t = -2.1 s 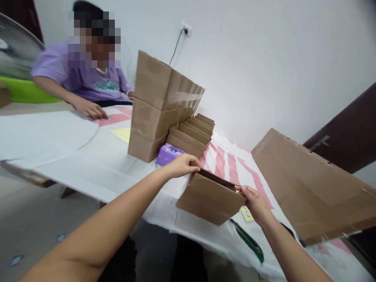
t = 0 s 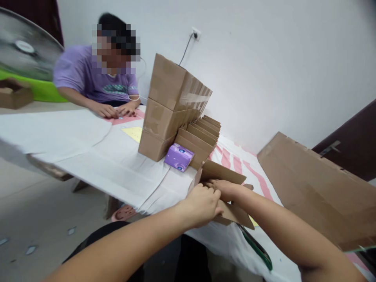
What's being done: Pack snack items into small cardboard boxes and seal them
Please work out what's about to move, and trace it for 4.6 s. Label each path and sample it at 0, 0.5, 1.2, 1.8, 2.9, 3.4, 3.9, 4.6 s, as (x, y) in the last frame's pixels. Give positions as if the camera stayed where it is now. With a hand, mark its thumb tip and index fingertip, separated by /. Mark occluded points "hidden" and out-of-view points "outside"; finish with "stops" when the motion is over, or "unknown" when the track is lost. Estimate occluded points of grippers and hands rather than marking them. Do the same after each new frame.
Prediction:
small cardboard box: (226, 200) (224, 200) (223, 202) (222, 201) (220, 198) (220, 198) (173, 177) (181, 165)
teal and pink wipes pack: hidden hidden (222, 194) hidden (252, 149) (273, 243) (199, 228) (191, 213)
left hand: (224, 210)/(216, 200) (208, 210)/(212, 201) (208, 210)/(211, 201) (228, 213)/(233, 185) (237, 146)/(231, 134) (186, 202)/(188, 173) (160, 186)/(149, 164) (172, 171)/(163, 155)
right hand: (210, 198)/(202, 187) (212, 194)/(205, 190) (228, 198)/(216, 189) unknown

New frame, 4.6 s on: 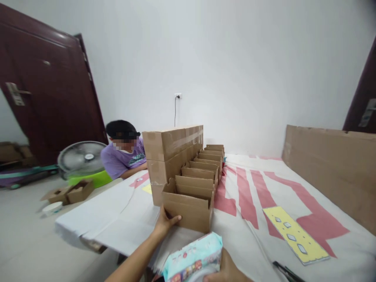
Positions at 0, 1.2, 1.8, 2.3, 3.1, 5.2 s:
small cardboard box: (188, 205) (199, 194) (198, 193) (198, 193) (198, 193) (203, 193)
teal and pink wipes pack: (193, 261) (199, 257) (204, 254) (207, 254) (198, 227) (197, 223)
left hand: (181, 215)/(171, 202) (191, 202)/(178, 195) (194, 252)/(199, 234) outside/(201, 231) (186, 241)/(195, 210) (186, 237)/(182, 209)
right hand: outside/(200, 249) (212, 273)/(202, 239) (214, 269)/(208, 237) (210, 271)/(210, 237) (208, 256)/(212, 234) (228, 182)/(231, 181)

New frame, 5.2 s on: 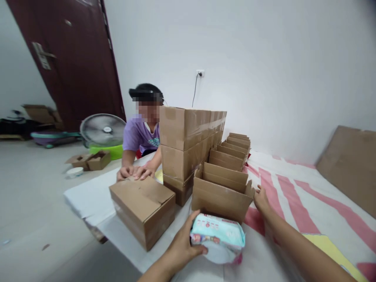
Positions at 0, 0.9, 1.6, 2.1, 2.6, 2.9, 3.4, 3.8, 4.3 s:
small cardboard box: (222, 195) (219, 176) stops
teal and pink wipes pack: (217, 238) (211, 200) (213, 203) stops
small cardboard box: (143, 210) (143, 210) (139, 210) (184, 245) outside (249, 281) outside outside outside
green and black utility knife: hidden hidden hidden hidden hidden hidden outside outside (249, 230)
left hand: (201, 251)/(197, 211) (199, 237)/(201, 227) unknown
right hand: (256, 187)/(258, 185) (219, 213)/(212, 198) (142, 239)/(145, 202) outside/(206, 239) outside outside/(287, 279) outside outside/(336, 259) (243, 232)/(225, 221)

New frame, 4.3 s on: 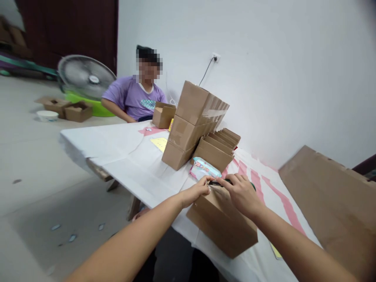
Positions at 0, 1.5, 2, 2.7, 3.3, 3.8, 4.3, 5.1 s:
green and black utility knife: (232, 184) (244, 191) (237, 189) (254, 201) (269, 253) outside stops
right hand: (226, 187)/(216, 179) (229, 192)/(221, 185) (223, 191)/(215, 181) (228, 198)/(224, 193) (269, 255)/(263, 237) (267, 245)/(263, 226) outside/(259, 262) (251, 256)/(248, 233)

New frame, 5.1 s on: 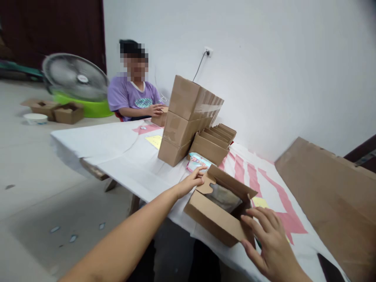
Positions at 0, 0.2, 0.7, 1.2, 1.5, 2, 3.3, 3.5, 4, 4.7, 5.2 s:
white and yellow packet: (224, 198) (224, 198) (224, 198) (224, 198) (224, 198) (224, 198) (217, 200) (218, 200) (227, 199) (232, 196) (244, 195)
left hand: (203, 182)/(208, 168) (204, 183)/(208, 170) (203, 183)/(207, 173) (206, 182)/(210, 171) (209, 202)/(216, 195) (196, 176)/(196, 179) (213, 207)/(203, 199) (213, 205)/(206, 196) (211, 197)/(209, 191) unknown
right hand: (245, 239)/(242, 218) (256, 228)/(254, 211) (246, 228)/(237, 208) (239, 243)/(231, 193) (238, 245)/(228, 197) (238, 244)/(228, 199) (231, 207)/(230, 200) (228, 207)/(225, 198) (229, 205)/(226, 203) (225, 213)/(226, 203) (235, 199)/(235, 192)

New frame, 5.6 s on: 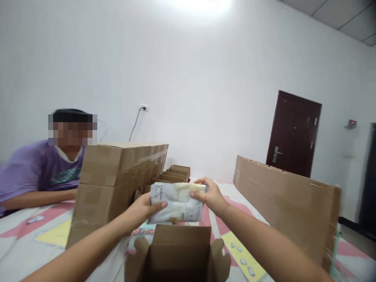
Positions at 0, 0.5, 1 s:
white and yellow packet: (177, 203) (173, 189) (172, 192)
left hand: (170, 202)/(172, 199) (168, 189)/(167, 187) (167, 193)/(165, 189)
right hand: (190, 195)/(194, 185) (181, 197)/(181, 193) (181, 196)/(179, 192)

